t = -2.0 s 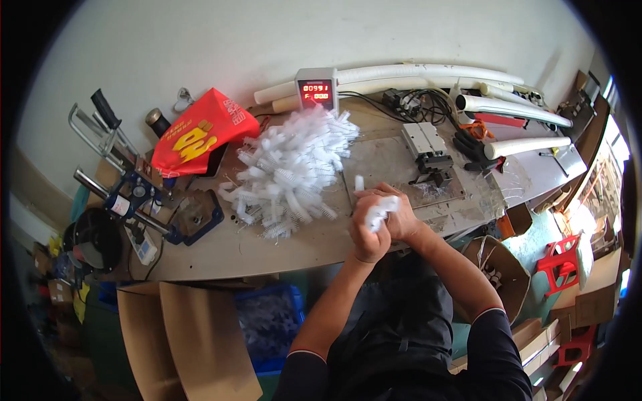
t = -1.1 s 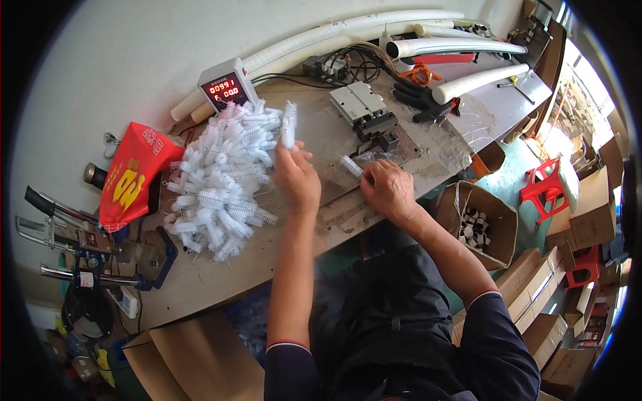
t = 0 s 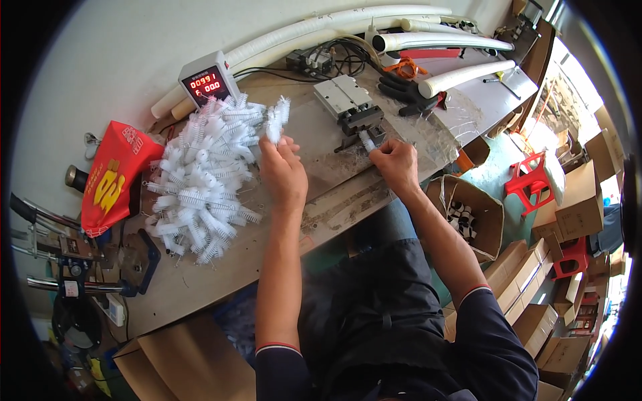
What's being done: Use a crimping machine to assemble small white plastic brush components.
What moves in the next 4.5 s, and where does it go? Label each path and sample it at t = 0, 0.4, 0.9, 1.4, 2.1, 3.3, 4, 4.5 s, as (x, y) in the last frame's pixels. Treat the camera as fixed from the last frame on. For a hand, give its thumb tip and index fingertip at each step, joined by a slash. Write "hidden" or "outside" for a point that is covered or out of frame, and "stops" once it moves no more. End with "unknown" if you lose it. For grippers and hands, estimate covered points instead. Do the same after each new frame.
bunch of small white brushes: (276, 120) (282, 121) (313, 125) (343, 142) (325, 147) (355, 161) (144, 390) hidden
small white wire brush: (367, 141) (367, 142) hidden hidden (367, 142) (365, 159) (143, 390) hidden
left hand: (282, 141)/(281, 130) (283, 144)/(279, 132) (306, 147)/(305, 138) (333, 152)/(327, 151) (327, 161)/(327, 177) (359, 174)/(360, 185) (153, 388)/(152, 382) (178, 386)/(165, 386)
right hand: (375, 155)/(379, 157) (374, 153)/(379, 157) (367, 150)/(374, 157) (365, 151)/(371, 155) (375, 145)/(369, 143) (368, 151)/(368, 155) (312, 179)/(313, 176) (220, 201)/(227, 195)

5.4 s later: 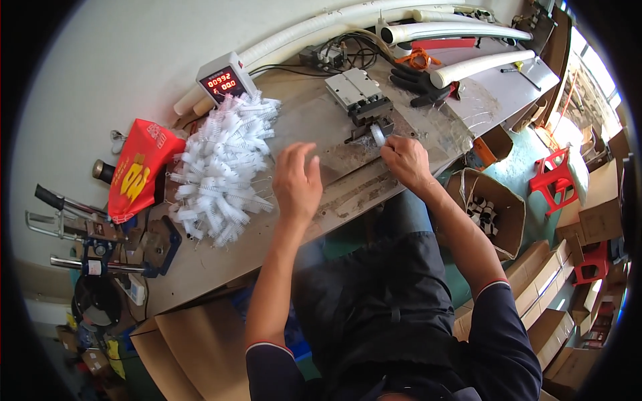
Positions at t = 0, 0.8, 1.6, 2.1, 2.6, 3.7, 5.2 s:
small white wire brush: (378, 135) (376, 132) (370, 134) (365, 135) (365, 143) (238, 217) (313, 131)
left hand: (314, 159)/(311, 147) (304, 151)/(300, 141) (350, 148)/(344, 143) (341, 149)/(341, 149) (339, 153)/(340, 155) (243, 226)/(241, 221) (312, 145)/(307, 144)
right hand: (385, 149)/(388, 153) (383, 144)/(385, 147) (372, 143)/(379, 150) (376, 142)/(380, 145) (373, 148)/(374, 138) (275, 198)/(278, 192) (382, 143)/(386, 145)

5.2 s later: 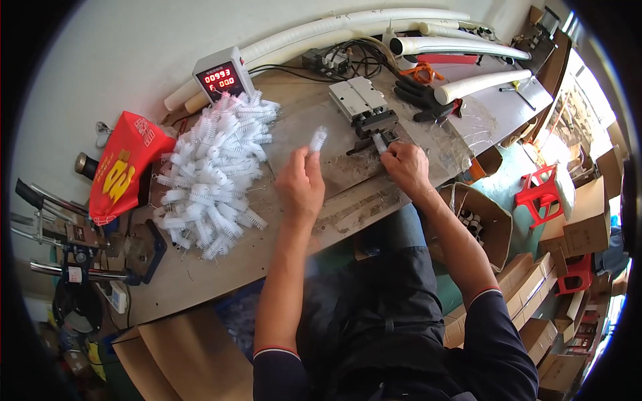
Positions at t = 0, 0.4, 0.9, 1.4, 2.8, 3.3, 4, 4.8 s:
small white wire brush: (318, 139) (310, 138) (334, 140) (358, 146) (215, 231) (217, 231) (238, 231) (293, 166)
small white wire brush: (380, 143) (380, 142) hidden hidden (217, 229) (217, 229) (223, 216) (298, 132)
small white wire brush: hidden hidden hidden hidden (300, 219) (281, 244) (381, 148) (380, 143)
left hand: (316, 154)/(311, 152) (310, 153)/(302, 152) (331, 154)/(328, 152) (349, 154)/(343, 147) (223, 225)/(222, 218) (225, 225)/(224, 219) (244, 220)/(242, 210) (290, 168)/(287, 155)
right hand: (386, 156)/(388, 158) (385, 153)/(388, 158) (379, 153)/(385, 161) (377, 151)/(383, 156) (298, 210)/(308, 207) (296, 231)/(287, 229) (387, 161)/(390, 164) (387, 153)/(389, 157)

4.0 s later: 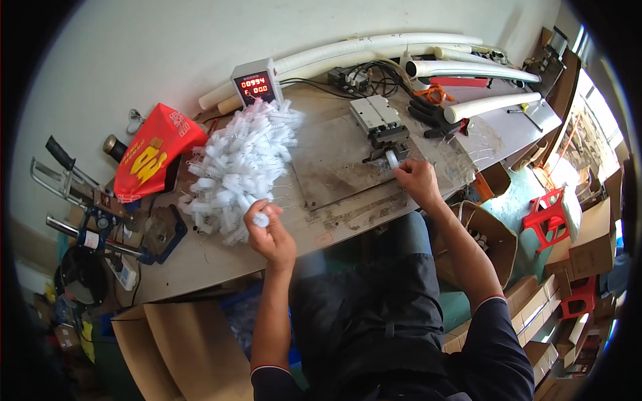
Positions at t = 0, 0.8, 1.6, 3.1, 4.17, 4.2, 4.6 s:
small white wire brush: (260, 219) (314, 167) (349, 156) hidden hidden hidden hidden
small white wire brush: (248, 204) (320, 139) (363, 142) hidden hidden hidden hidden
small white wire brush: (392, 159) (392, 155) hidden (295, 192) hidden hidden hidden
left hand: (267, 209)/(265, 201) (310, 169)/(310, 158) (346, 166)/(344, 156) (284, 231)/(294, 241) (238, 245)/(202, 221) (244, 236)/(208, 211) (267, 205)/(237, 183)
right hand: (397, 171)/(399, 175) (397, 164)/(399, 169) (391, 161)/(396, 169) (394, 158)/(400, 165) stops

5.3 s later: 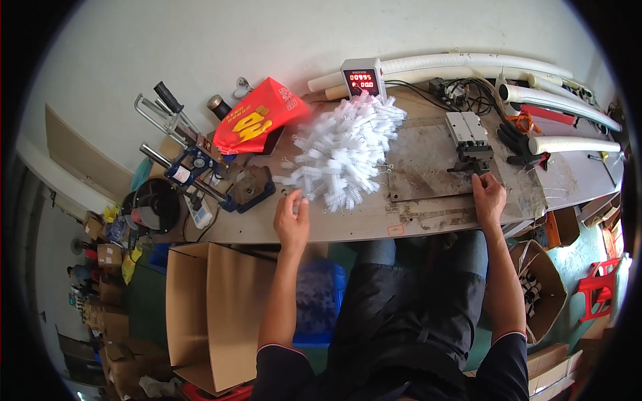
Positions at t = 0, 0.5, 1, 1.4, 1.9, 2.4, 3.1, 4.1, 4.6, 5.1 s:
small white wire brush: hidden hidden hidden hidden (317, 201) (297, 210) (321, 207) (412, 150) (418, 145) (418, 149)
left hand: (305, 201)/(300, 192) (301, 201)/(300, 199) (334, 211)/(318, 203) (326, 208)/(317, 197) (312, 215)/(309, 207) (288, 221)/(287, 218) (323, 216)/(325, 213) (417, 159)/(419, 164) (418, 154)/(418, 154) (414, 155)/(408, 141)
right hand: (476, 175)/(479, 183) (475, 174)/(479, 181) (476, 176)/(480, 183) (476, 174)/(480, 183) (476, 177)/(480, 185) (475, 178)/(479, 185) (460, 190)/(462, 194) (474, 192)/(475, 195) (477, 186)/(478, 189) (477, 183)/(477, 187)

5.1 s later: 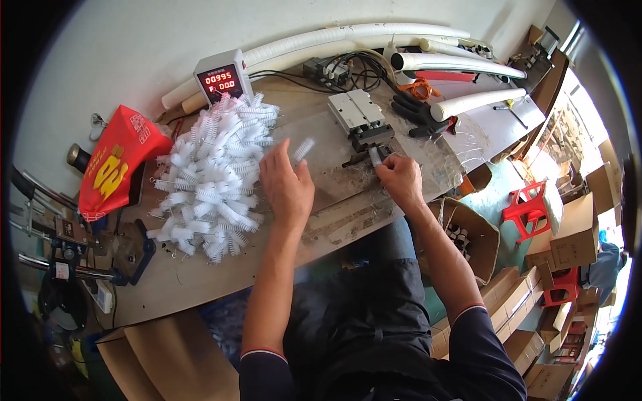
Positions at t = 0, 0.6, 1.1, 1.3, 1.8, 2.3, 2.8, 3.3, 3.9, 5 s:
small white wire brush: (303, 149) (330, 156) (330, 156) (330, 156) (330, 156) (330, 156) (332, 161) (341, 163) (340, 156) (368, 172)
small white wire brush: (375, 156) (371, 153) (367, 150) (365, 148) (307, 171) (267, 201) (124, 382) hidden hidden hidden
red bag with yellow print: (119, 161) (119, 161) (119, 161) (119, 161) (119, 161) (119, 161) (119, 161) (119, 161) (122, 158) (110, 180)
left hand: (301, 159)/(290, 144) (354, 169)/(351, 164) (350, 169)/(351, 159) (342, 173)/(343, 164) (303, 211)/(312, 204) (268, 243)/(275, 234) (142, 392)/(138, 391) (122, 196)/(122, 193) (127, 150)/(119, 152) outside
right hand: (381, 169)/(382, 173) (379, 163)/(381, 170) (380, 162)/(383, 168) (381, 161)/(385, 168) (379, 163)/(381, 169) (369, 162)/(375, 170) (354, 170)/(361, 169) (360, 174)/(365, 175) (362, 174)/(367, 175) (375, 189)/(380, 191)

